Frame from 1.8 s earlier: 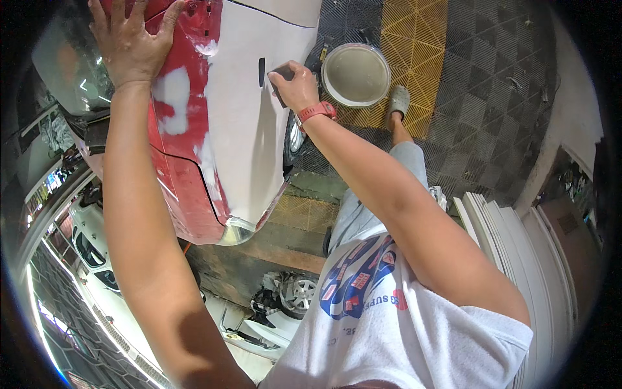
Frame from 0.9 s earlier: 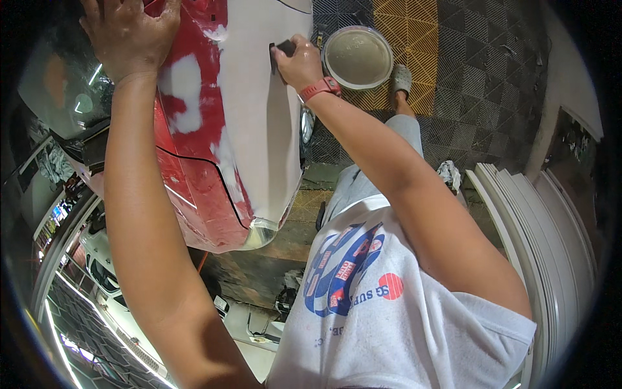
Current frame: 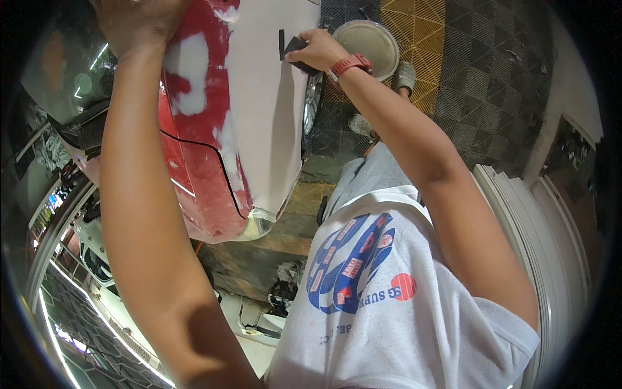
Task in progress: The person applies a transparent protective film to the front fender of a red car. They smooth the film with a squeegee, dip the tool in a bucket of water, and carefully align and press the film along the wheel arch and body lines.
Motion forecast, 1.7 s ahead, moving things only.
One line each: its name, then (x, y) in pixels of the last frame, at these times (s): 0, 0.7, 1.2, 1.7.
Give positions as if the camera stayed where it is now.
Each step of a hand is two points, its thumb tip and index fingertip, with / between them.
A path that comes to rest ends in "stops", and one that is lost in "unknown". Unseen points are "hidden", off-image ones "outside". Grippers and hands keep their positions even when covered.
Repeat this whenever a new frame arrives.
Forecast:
small black squeegee block: (298, 53) (306, 41) (294, 45) (288, 48)
right hand: (289, 55)/(296, 44) (304, 48)/(315, 37) (292, 56)/(299, 52) (284, 54)/(292, 50)

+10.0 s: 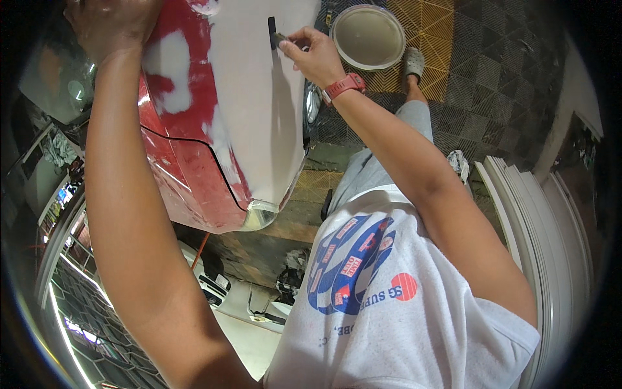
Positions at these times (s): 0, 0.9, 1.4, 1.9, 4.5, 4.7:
small black squeegee block: (283, 40) (289, 14) (284, 37) (278, 39) hidden (360, 30)
right hand: (282, 45)/(289, 43) (281, 23)/(291, 19) (276, 47)/(284, 34) (277, 43)/(277, 40) (368, 44)/(367, 44) (361, 24)/(355, 24)

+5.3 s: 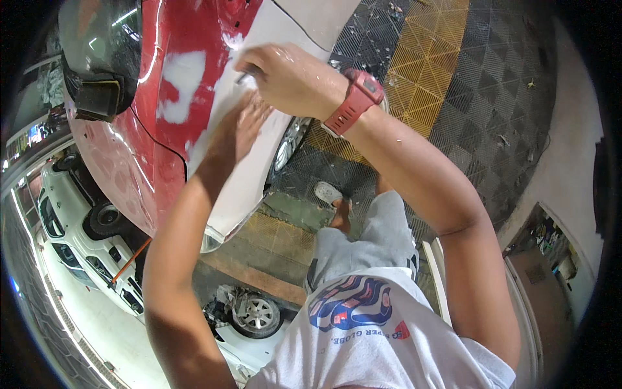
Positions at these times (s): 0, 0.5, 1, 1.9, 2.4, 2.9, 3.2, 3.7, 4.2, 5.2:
small black squeegee block: (249, 74) (438, 78) (466, 113) (323, 102) (288, 76) (288, 88) (287, 78) (285, 93) (287, 78) (274, 85)
left hand: (253, 127)/(262, 101) (276, 123)/(291, 85) (240, 200)/(252, 166) (213, 90)/(215, 42) (216, 19)/outside (226, 16)/outside (229, 19)/outside (226, 17)/outside (222, 16)/outside (227, 25)/outside
right hand: (264, 68)/(246, 63) (445, 77)/(442, 68) (470, 117)/(470, 104) (313, 103)/(322, 98) (284, 80)/(291, 78) (279, 88)/(286, 85) (280, 84)/(288, 82) (280, 91)/(287, 91) (282, 79)/(287, 76) (275, 90)/(282, 83)

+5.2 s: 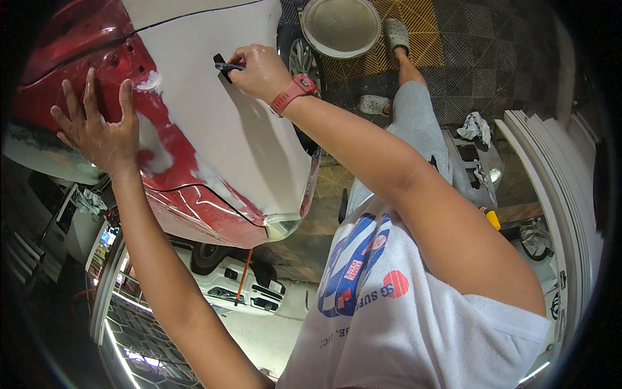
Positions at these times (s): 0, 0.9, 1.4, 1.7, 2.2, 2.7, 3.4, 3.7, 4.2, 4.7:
left hand: (132, 79)/(96, 64) (133, 85)/(99, 67) (133, 85)/(99, 70) (136, 92)/(102, 79) (138, 100)/(104, 89) stops
right hand: (233, 70)/(235, 59) (224, 67)/(223, 66) (223, 71)/(228, 81) (228, 75)/(226, 72) (231, 78)/(227, 75) stops

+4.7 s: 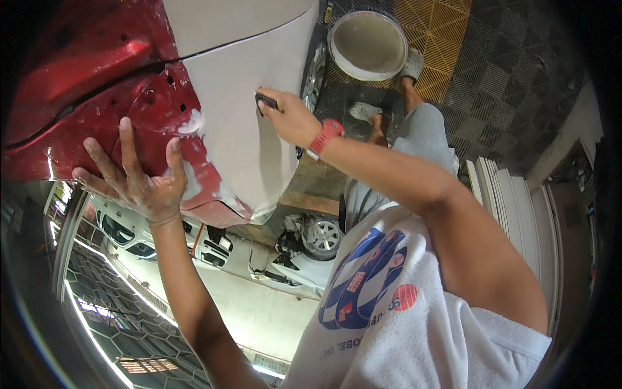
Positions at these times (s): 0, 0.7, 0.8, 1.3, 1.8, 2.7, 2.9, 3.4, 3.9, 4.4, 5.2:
small black squeegee block: (266, 101) (272, 111) (267, 105) (268, 100) (271, 91) (277, 77) (278, 80) (274, 81) (274, 84) (273, 81) (311, 82)
left hand: (176, 139)/(130, 122) (176, 141)/(130, 123) (175, 140)/(129, 123) (173, 138)/(128, 120) (175, 130)/(134, 113) (146, 118)/(119, 117) (143, 114)/(115, 114) (139, 114)/(113, 114) unknown
right hand: (264, 111)/(258, 99) (267, 115)/(261, 104) (265, 112)/(259, 101) (264, 108)/(258, 98) (266, 97)/(260, 90) (268, 79)/(271, 78) (264, 79)/(271, 74) (267, 86)/(279, 77) (265, 86)/(271, 81) (271, 82)/(274, 78) (329, 85)/(321, 81)

